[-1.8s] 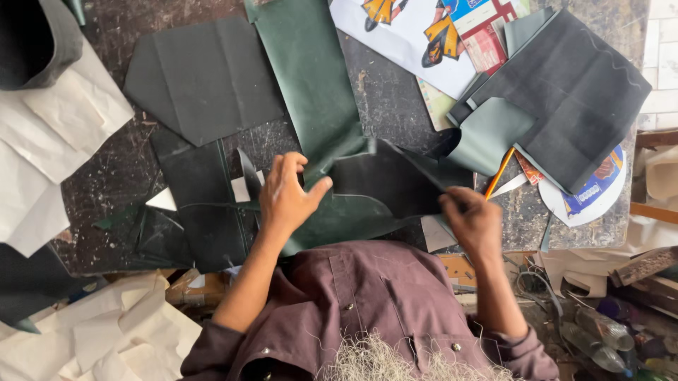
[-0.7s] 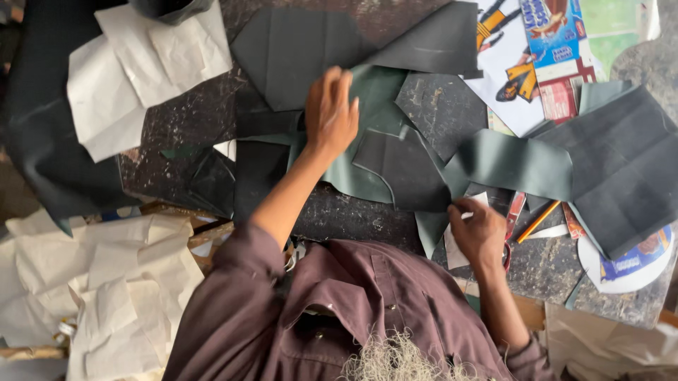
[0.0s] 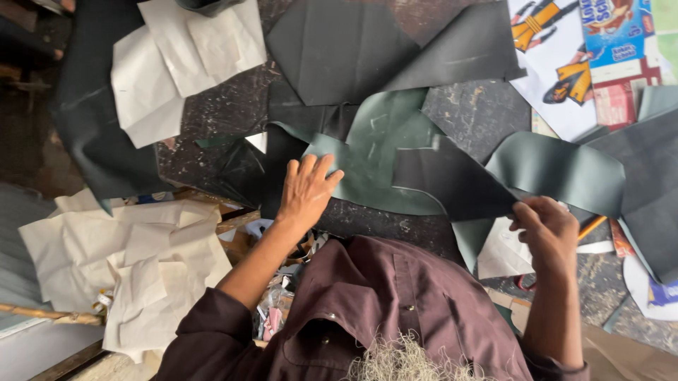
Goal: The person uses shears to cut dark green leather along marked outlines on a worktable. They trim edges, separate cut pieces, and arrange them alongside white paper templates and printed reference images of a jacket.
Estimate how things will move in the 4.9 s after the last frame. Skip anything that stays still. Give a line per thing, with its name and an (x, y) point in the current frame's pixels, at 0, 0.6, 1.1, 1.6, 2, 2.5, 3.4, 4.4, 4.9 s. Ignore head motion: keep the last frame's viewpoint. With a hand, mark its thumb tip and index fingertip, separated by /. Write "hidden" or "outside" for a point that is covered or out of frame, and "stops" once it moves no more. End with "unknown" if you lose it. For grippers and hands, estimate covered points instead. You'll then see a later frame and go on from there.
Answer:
red-handled shears: (527, 282) (527, 282) (527, 282) (527, 282) (527, 282) (527, 282) (527, 282) (544, 239) (476, 318)
dark curved leather pattern piece: (450, 180) (464, 186) (419, 186) (404, 175) (402, 175) (405, 175) (411, 177) (407, 176) (414, 177)
left hand: (327, 186)/(332, 179) (446, 235)/(447, 201) (408, 206)/(414, 201) (362, 200)/(371, 193) (360, 197)/(360, 181) (362, 182)/(354, 173) (361, 180)/(342, 168) (442, 186)/(463, 158) (444, 182)/(467, 157)
right hand: (518, 207)/(517, 205) (412, 242)/(417, 237) (458, 184)/(458, 174) (449, 171)/(462, 165) (452, 164)/(462, 165) (457, 170)/(468, 167) (466, 172)/(481, 170) (515, 261)/(547, 257) (462, 339)/(461, 351)

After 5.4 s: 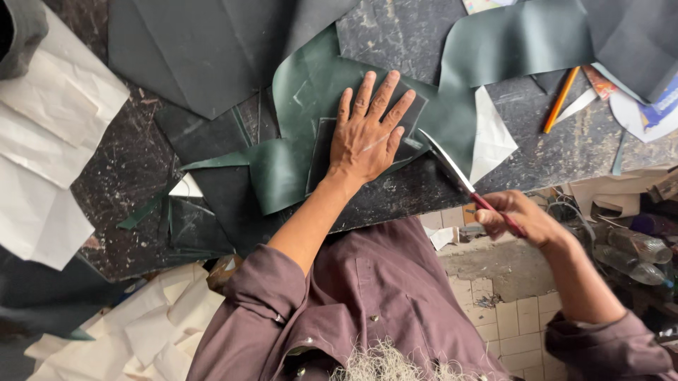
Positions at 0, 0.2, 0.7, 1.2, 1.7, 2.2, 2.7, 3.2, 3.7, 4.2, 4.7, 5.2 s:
red-handled shears: (471, 193) (475, 189) (443, 200) (426, 227) (432, 208) (404, 217) (378, 183) (372, 176) (376, 174) (445, 136) (455, 134) (449, 133)
dark curved leather pattern piece: (368, 138) (368, 138) (368, 138) (368, 138) (368, 138) (363, 133) (364, 129) (362, 130) (360, 125) (357, 124) (348, 123) (349, 123)
left hand: (399, 129)/(411, 90) (397, 128)/(412, 90) (396, 130)/(409, 93) (395, 133)/(406, 93) (410, 171)/(408, 102) (388, 157)/(392, 148) (388, 158)/(391, 150) (387, 156)/(391, 149) (385, 153)/(390, 146) (384, 151)/(386, 148) (382, 152)/(385, 148) (387, 155)/(388, 151)
right hand: (481, 216)/(486, 226) (477, 214)/(500, 220) (451, 223)/(452, 236) (456, 249)/(447, 271) (469, 225)/(463, 248) (441, 225)/(419, 250) (393, 186)/(381, 210) (390, 184)/(374, 204) (396, 187)/(381, 204) (478, 150)/(491, 167) (467, 152)/(497, 159) (461, 158)/(484, 168)

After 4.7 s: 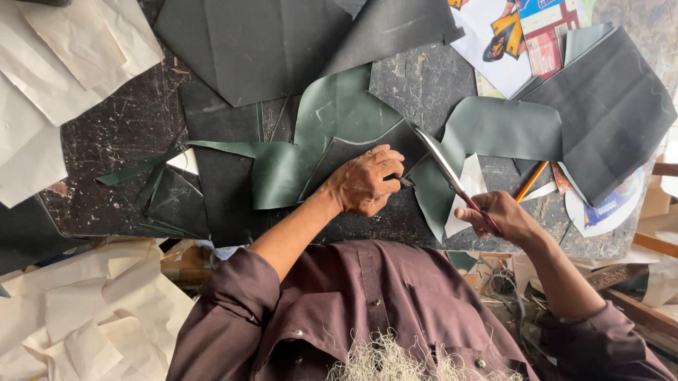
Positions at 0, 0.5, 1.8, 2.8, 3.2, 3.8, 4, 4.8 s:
red-handled shears: (462, 193) (450, 191) (465, 122) (449, 154) (451, 188) (423, 167) (410, 139) (388, 125)
dark curved leather pattern piece: (366, 159) (367, 160) (379, 169) stops
left hand: (387, 192)/(391, 189) (391, 195)/(393, 192) (388, 190)/(343, 169) (392, 188)/(344, 170) (390, 193)/(342, 173) (390, 195)/(346, 175) (391, 198)/(348, 179) (393, 201)/(350, 181)
right hand: (455, 210)/(475, 222) (445, 214)/(460, 227) (487, 134)/(505, 129) (462, 175)/(488, 165) (424, 198)/(452, 198) (447, 168)/(462, 180) (454, 135)/(453, 140) (413, 140)/(427, 109)

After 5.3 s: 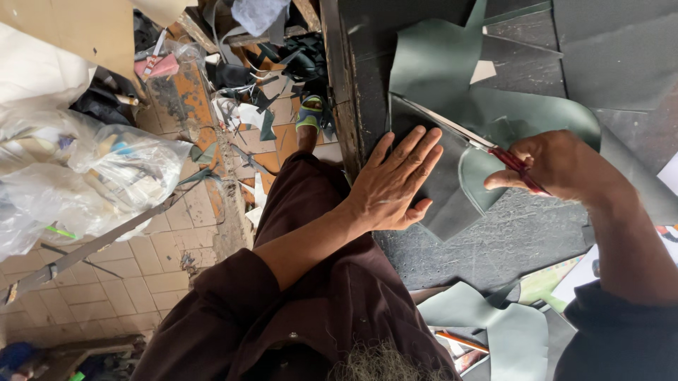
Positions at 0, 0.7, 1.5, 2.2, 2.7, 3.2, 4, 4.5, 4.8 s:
red-handled shears: (489, 148) (516, 203) (423, 335) (425, 334) (435, 312) (495, 307) (459, 279) (453, 263) (464, 257)
dark curved leather pattern piece: (434, 169) (434, 169) (434, 169) (421, 191) (420, 173) (424, 151) (424, 160) stops
large green leather sheet: (524, 114) (551, 114) outside outside stops
left hand: (430, 201)/(437, 146) (437, 193)/(444, 138) outside (474, 227)/(493, 221) (484, 254)/(484, 245) (470, 234)/(492, 222) (476, 230)/(489, 229) (479, 227)/(492, 224) (481, 227)/(493, 224)
right hand: (487, 185)/(515, 175) (494, 242)/(512, 253) (405, 344)/(396, 349) (408, 341)/(396, 341) (417, 319)/(404, 329) (508, 340)/(490, 354) (446, 297)/(427, 301) (438, 266)/(420, 284) (450, 265)/(428, 282)

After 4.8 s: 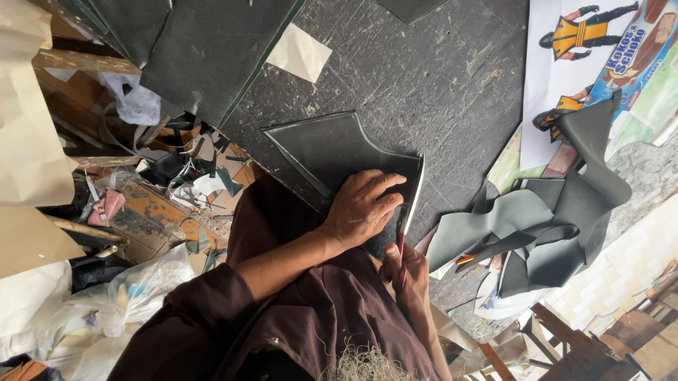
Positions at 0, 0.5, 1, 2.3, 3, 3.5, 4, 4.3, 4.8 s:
red-handled shears: (404, 231) (467, 231) (479, 180) (464, 189) (453, 187) (442, 217) (414, 229) (415, 233) (401, 235)
dark curved leather pattern piece: (341, 157) (348, 158) (358, 161) (354, 162) (351, 164) (348, 166) (346, 168) (344, 170) (340, 172)
left hand: (393, 204)/(398, 199) (395, 205)/(401, 204) (400, 211)/(407, 213) (402, 212)/(406, 213) (399, 217)/(400, 219) (393, 221)/(395, 220) (384, 225)/(377, 219) (382, 230)/(374, 223) (375, 227)/(370, 220)
right hand: (391, 245)/(386, 265) (492, 261)/(473, 244) (486, 213)/(504, 211) (468, 221)/(489, 223) (453, 217)/(475, 218) (429, 233)/(444, 246) (396, 235)/(408, 254) (392, 236)/(405, 251) (382, 236)/(392, 256)

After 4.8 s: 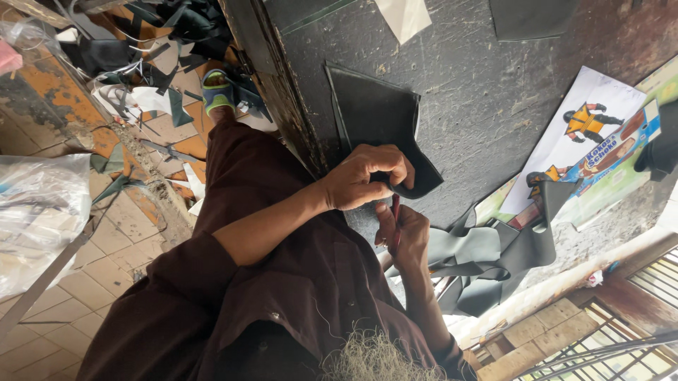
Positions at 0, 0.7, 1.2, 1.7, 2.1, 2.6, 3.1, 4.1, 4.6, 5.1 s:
red-handled shears: (396, 205) (405, 218) (429, 180) (546, 174) (546, 174) (546, 174) (546, 174) (550, 182) (455, 228) (378, 252)
dark curved leather pattern piece: (379, 122) (379, 128) (371, 119) (368, 149) (484, 169) (467, 143) (467, 134) (468, 132) (478, 135) (477, 132)
left hand: (386, 191)/(384, 183) (381, 193)/(382, 185) (375, 172)/(374, 165) (334, 146)/(341, 123) (504, 159)/(491, 140) (466, 99)/(464, 87) (395, 145)/(462, 105) (414, 168)/(412, 172) (424, 179)/(420, 173) (412, 191)/(432, 178)
right hand: (380, 202)/(381, 224) (388, 199)/(389, 215) (413, 192)/(403, 196) (384, 213)/(394, 157) (417, 182)/(427, 161) (431, 178)/(425, 173) (400, 209)/(429, 204) (504, 208)/(522, 207) (414, 238)/(405, 237) (367, 285)/(329, 276)

